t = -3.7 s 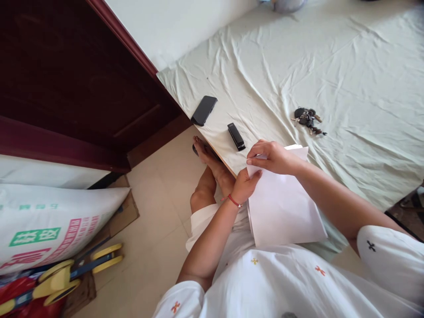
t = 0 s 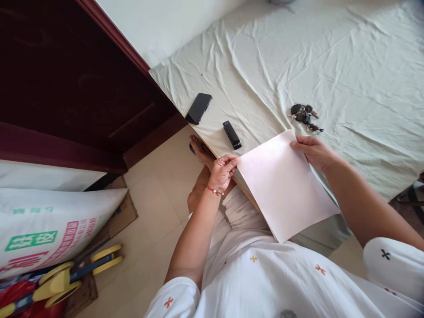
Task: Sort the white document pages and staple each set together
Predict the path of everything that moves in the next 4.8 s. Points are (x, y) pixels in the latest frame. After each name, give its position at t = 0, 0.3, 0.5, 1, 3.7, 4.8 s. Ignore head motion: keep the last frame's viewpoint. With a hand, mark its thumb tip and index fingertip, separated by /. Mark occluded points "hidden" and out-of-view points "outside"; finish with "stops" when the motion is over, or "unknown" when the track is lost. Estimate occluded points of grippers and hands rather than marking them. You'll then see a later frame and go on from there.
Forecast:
stack of white document pages: (284, 185) (283, 186) (283, 186) (283, 178) (279, 169) (284, 180)
right hand: (288, 146)/(288, 148) (285, 144)/(286, 147) (283, 143)/(291, 148) (288, 137)/(299, 141) (283, 131)/(291, 136) (296, 137)/(305, 146)

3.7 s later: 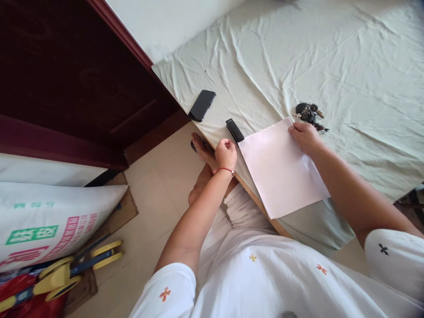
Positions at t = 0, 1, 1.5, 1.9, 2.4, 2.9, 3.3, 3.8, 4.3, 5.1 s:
stack of white document pages: (282, 168) (288, 179) (265, 168) (266, 151) (270, 153) (279, 163) (276, 175) (273, 176) (272, 174) (273, 202)
right hand: (287, 130)/(295, 135) (301, 136)/(310, 146) (285, 127)/(285, 136) (289, 139)/(288, 140) (292, 134)/(292, 137) (299, 130)/(296, 134) (290, 135)/(294, 139) (287, 136)/(292, 141) (289, 133)/(294, 141) (313, 211)/(316, 206)

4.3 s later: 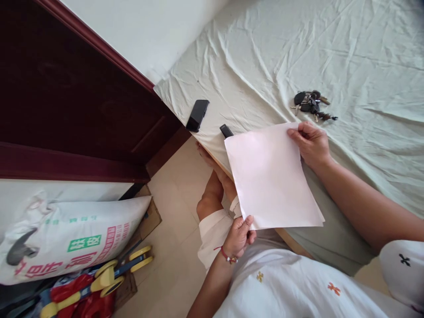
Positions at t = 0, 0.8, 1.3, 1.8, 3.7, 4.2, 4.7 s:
stack of white document pages: (272, 178) (272, 213) (274, 203) (275, 196) (285, 243) (279, 219) (275, 204)
left hand: (254, 214)/(257, 226) (258, 238)/(254, 245) unknown
right hand: (286, 130)/(294, 138) (312, 229)/(315, 223) (329, 215)/(323, 216) (291, 158)/(297, 153) (373, 266)/(340, 234) (294, 160)/(296, 159) (287, 168)/(296, 166)

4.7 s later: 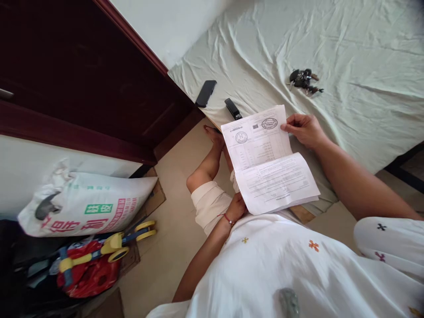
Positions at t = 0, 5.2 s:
stack of white document pages: (267, 162) (268, 152)
right hand: (278, 127)/(286, 128) (315, 115)/(312, 120)

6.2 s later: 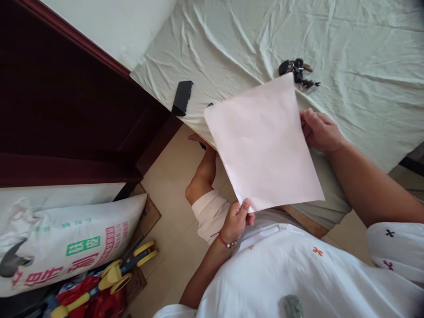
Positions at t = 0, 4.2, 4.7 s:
stack of white document pages: (264, 146) (268, 160) (269, 160)
left hand: (250, 197)/(250, 217) (256, 189)/(254, 204) (257, 193)/(249, 207)

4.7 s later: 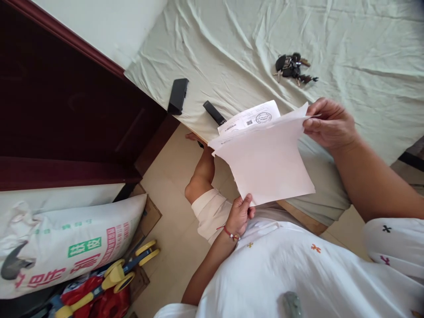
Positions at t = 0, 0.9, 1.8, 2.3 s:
right hand: (306, 125)/(310, 117) (311, 142)/(311, 143) (326, 166)/(327, 173) unknown

